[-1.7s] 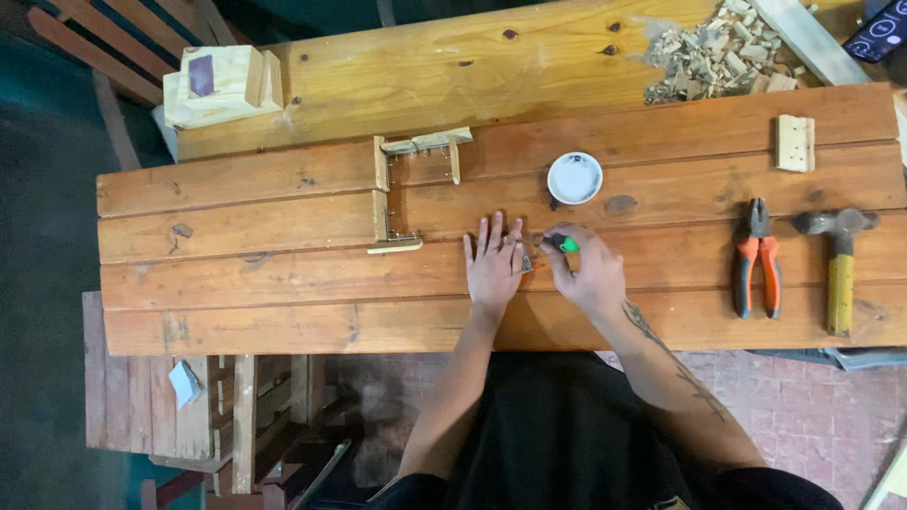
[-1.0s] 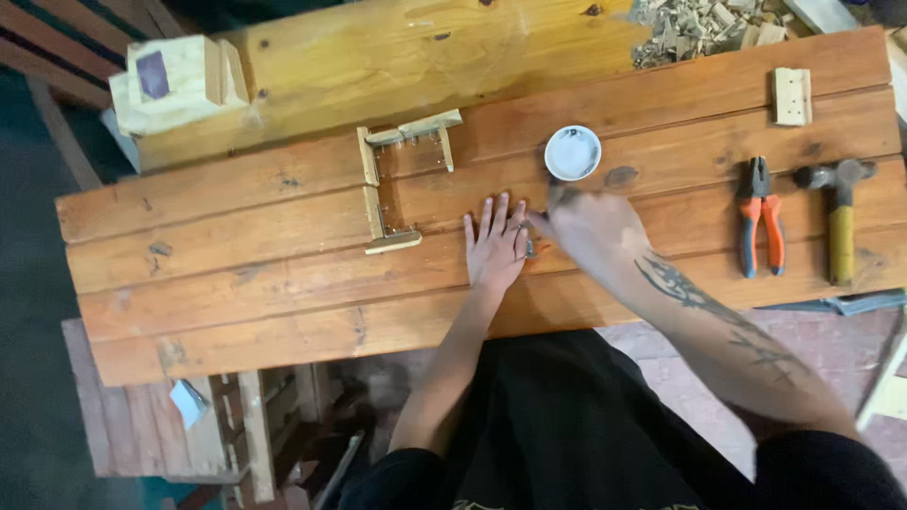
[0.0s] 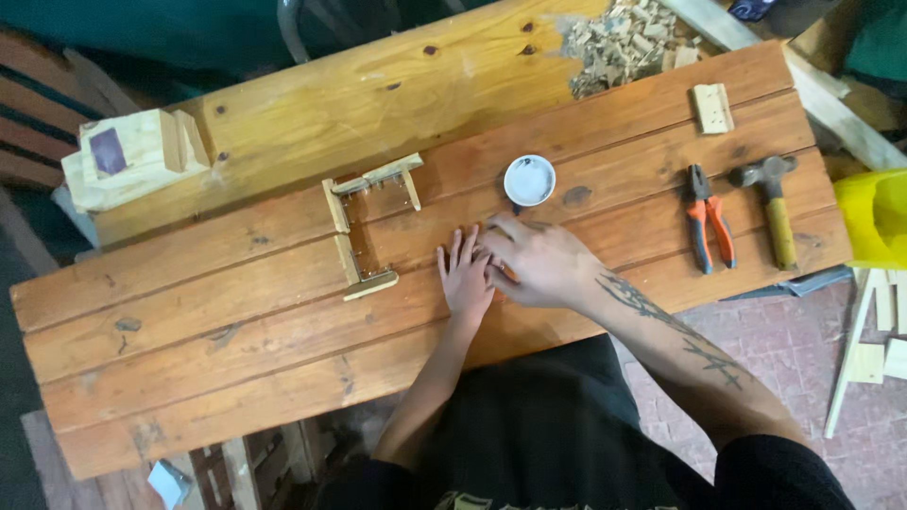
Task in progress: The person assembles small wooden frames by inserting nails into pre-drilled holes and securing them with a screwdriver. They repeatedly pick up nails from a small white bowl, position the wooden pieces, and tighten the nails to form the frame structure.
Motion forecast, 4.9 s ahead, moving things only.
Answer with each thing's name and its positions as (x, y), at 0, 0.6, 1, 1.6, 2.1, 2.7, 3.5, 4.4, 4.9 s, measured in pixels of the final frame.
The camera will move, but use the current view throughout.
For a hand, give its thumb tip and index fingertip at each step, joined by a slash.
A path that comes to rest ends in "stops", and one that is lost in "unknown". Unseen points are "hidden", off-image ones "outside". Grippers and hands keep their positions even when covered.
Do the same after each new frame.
screwdriver with black and green handle: hidden hidden hidden hidden (585, 247) (618, 261) (527, 252) hidden hidden
left hand: (496, 262)/(491, 250) (496, 255)/(493, 254) (497, 254)/(493, 252) (497, 253)/(494, 249) (505, 239)/(496, 238) (493, 279)/(513, 262) (498, 263)/(491, 256) (493, 267)/(487, 268) (493, 267)/(488, 267)
right hand: (497, 271)/(487, 248) (500, 262)/(499, 249) (500, 257)/(501, 240) (514, 251)/(509, 233) (575, 262)/(578, 243) (621, 266)/(645, 240) (517, 259)/(524, 237) (513, 250)/(516, 259) (505, 271)/(492, 260)

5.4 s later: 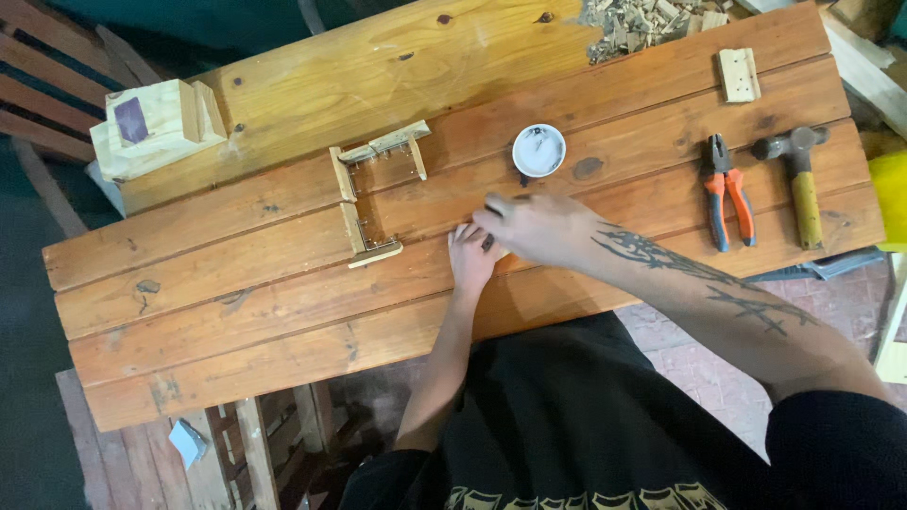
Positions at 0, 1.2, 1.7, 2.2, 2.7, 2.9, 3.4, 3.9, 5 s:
screwdriver with black and green handle: hidden hidden hidden (648, 213) (625, 204) stops
small wooden block with drilled holes: (499, 251) hidden hidden (504, 244) (504, 244) (506, 241) (506, 230) (506, 230) (543, 178)
metal L-shaped bracket: hidden hidden hidden (496, 235) (496, 235) (490, 243) (326, 233) (296, 228) (294, 222)
left hand: (497, 239)/(496, 236) (504, 234)/(501, 230) (500, 238)/(497, 234) (522, 180)/(514, 178) (497, 211)/(497, 203) (489, 249)/(486, 237) (338, 252)/(334, 250) (301, 247)/(296, 250) (490, 258)/(490, 235)
right hand: (496, 237)/(491, 221) (511, 233)/(495, 213) (510, 234)/(497, 223) (664, 223)/(675, 210) (625, 237)/(637, 233) (536, 230)/(555, 212) (350, 227)/(356, 222) (336, 209)/(331, 215) (548, 203)/(577, 177)

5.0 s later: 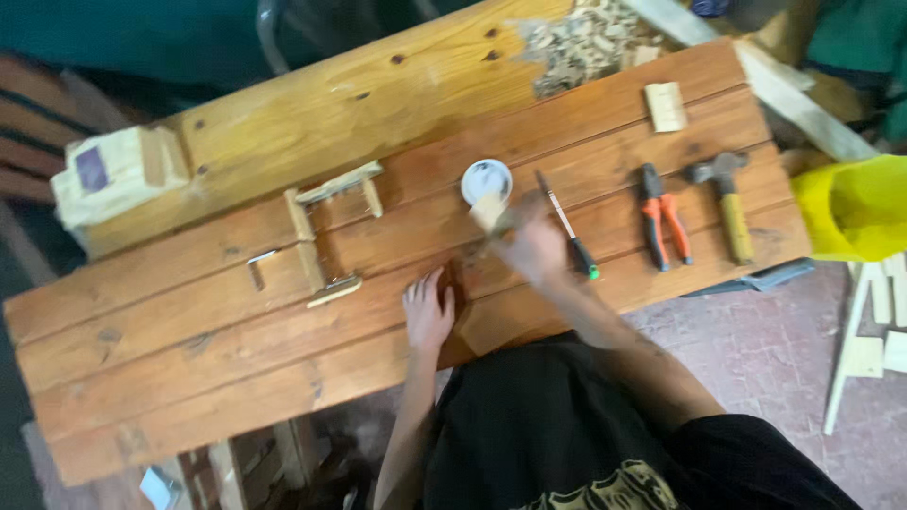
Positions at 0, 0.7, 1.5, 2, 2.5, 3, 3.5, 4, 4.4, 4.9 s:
screwdriver with black and green handle: (570, 232) (570, 232) (570, 232) (570, 232) (570, 232) (570, 232) (574, 229) (563, 238) (525, 238) (530, 239)
small wooden block with drilled holes: (489, 214) (658, 101) (667, 107) stops
longer wooden block with drilled holes: (356, 176) (356, 176) (356, 176) (363, 187) (378, 211) (452, 273) (457, 265) (475, 255) (475, 248) (475, 247)
short wooden block with drilled holes: (373, 197) (373, 197) (366, 209) (362, 216) (387, 238) (456, 260) (454, 239) stops
metal L-shaped bracket: hidden hidden hidden hidden (372, 218) (458, 271) (467, 253) (475, 242) stops
left hand: (447, 290)/(445, 269) (456, 290)/(448, 270) (452, 292)/(444, 272) (450, 295)/(443, 273) (431, 301)/(423, 284) (465, 287)/(442, 276) (476, 265)/(447, 263) (490, 263)/(489, 255) (497, 255)/(491, 250) (496, 251)/(491, 249)
right hand: (495, 237)/(521, 211) (641, 121)/(685, 113) (372, 231)/(330, 161) (376, 223)/(365, 178) (396, 232)/(394, 218) (473, 257)/(449, 246) (576, 266)/(602, 246) (554, 242)/(563, 229) (509, 244)/(520, 230) (513, 243)/(527, 230)

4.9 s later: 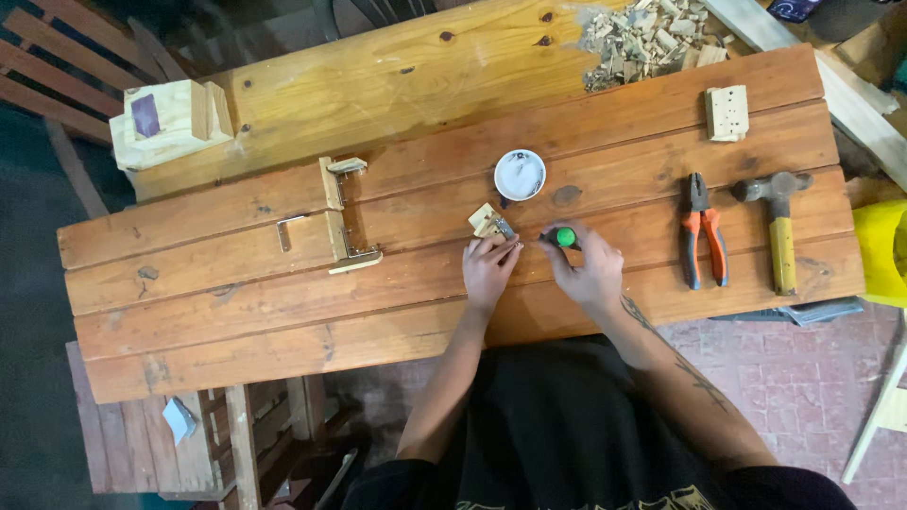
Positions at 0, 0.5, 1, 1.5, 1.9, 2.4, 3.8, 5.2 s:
screwdriver with black and green handle: (556, 237) (554, 241) (548, 252) (553, 253) (561, 248) (535, 240) hidden hidden
right hand: (537, 239)/(553, 228) (541, 241)/(561, 233) (539, 252)/(558, 243) (542, 250)/(563, 243) (552, 245)/(575, 243) (529, 240)/(559, 251) (525, 252)/(523, 256) (530, 253)/(510, 240)

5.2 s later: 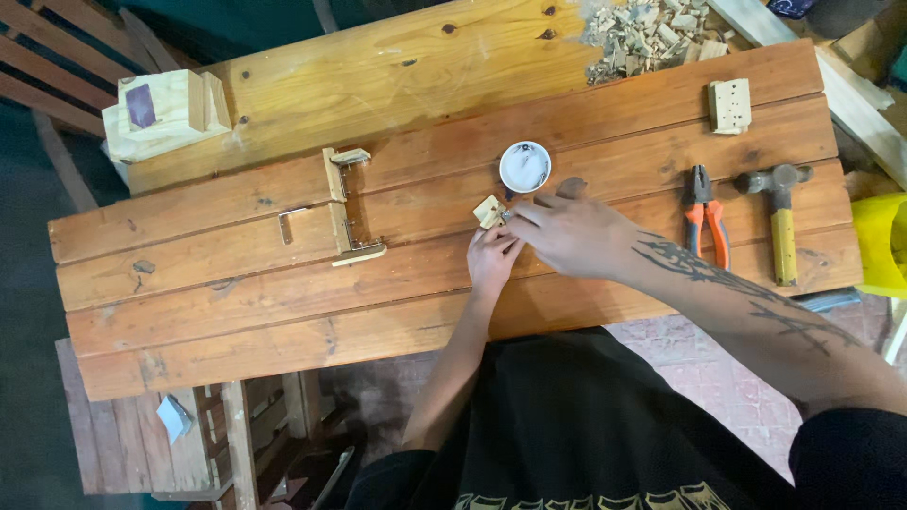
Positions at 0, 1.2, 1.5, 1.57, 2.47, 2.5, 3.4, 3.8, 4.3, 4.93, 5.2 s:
screwdriver with black and green handle: hidden hidden (640, 229) (639, 224) (599, 222) (599, 222) (605, 211) (542, 215) (543, 213) hidden hidden
left hand: (525, 237)/(517, 241) (527, 238)/(523, 232) (528, 235)/(521, 232) (530, 234)/(520, 232) (531, 240)/(512, 232) (529, 238)/(511, 231) (512, 226)/(511, 220) (512, 226)/(509, 224) (512, 224)/(508, 225) stops
right hand: (539, 239)/(520, 225) (567, 252)/(556, 235) (631, 247)/(649, 238) (632, 246)/(657, 252) (529, 215)/(533, 217) (529, 208)/(533, 208) (580, 221)/(601, 206) (522, 215)/(541, 209) (531, 213)/(550, 205) (523, 203)/(532, 209) (515, 219)/(512, 224)

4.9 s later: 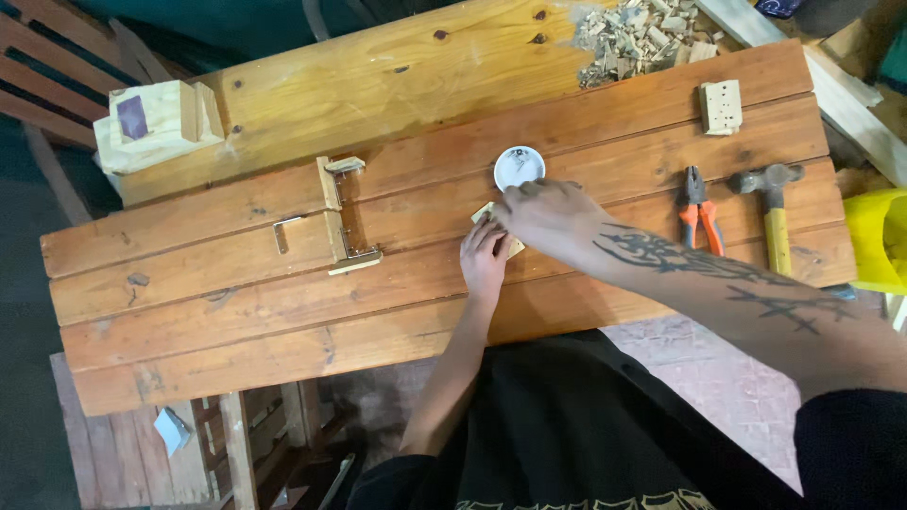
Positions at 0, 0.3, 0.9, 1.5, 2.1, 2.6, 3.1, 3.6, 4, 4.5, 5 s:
screwdriver with black and green handle: hidden hidden hidden hidden (640, 235) (595, 214) stops
longer wooden block with drilled holes: (512, 246) (510, 249) (506, 256) (512, 246) (510, 244) (503, 237) (504, 236) (494, 217) (492, 221) (498, 232) (498, 232)
short wooden block with drilled holes: (483, 213) (485, 211) (481, 217) (491, 213) (496, 209) (494, 216) (490, 213) (494, 225) (459, 251) (458, 252) (466, 252)
metal L-shaped bracket: hidden hidden hidden hidden (511, 232) (513, 226) (514, 231) (513, 250) (483, 275) (480, 272) (482, 268)
small metal screw: hidden hidden hidden hidden hidden hidden hidden (552, 123) (552, 123) (552, 142) hidden
left hand: (512, 233)/(506, 233) (507, 235)/(500, 235) (505, 239)/(504, 244) (512, 233)/(509, 228) (510, 238)/(498, 238) (511, 244)/(500, 240) (513, 245)/(497, 235) (508, 238)/(484, 211) (477, 258)/(460, 243) (473, 254)/(453, 237) (479, 253)/(466, 233)
right hand: (518, 210)/(528, 215) (510, 226)/(508, 232) (520, 234)/(499, 225) (531, 234)/(525, 214) (629, 249)/(649, 261) (511, 245)/(518, 240) (528, 220)/(529, 218) (509, 230)/(508, 215) (495, 246)/(496, 238) (562, 150)/(558, 146) (540, 159)/(542, 158)

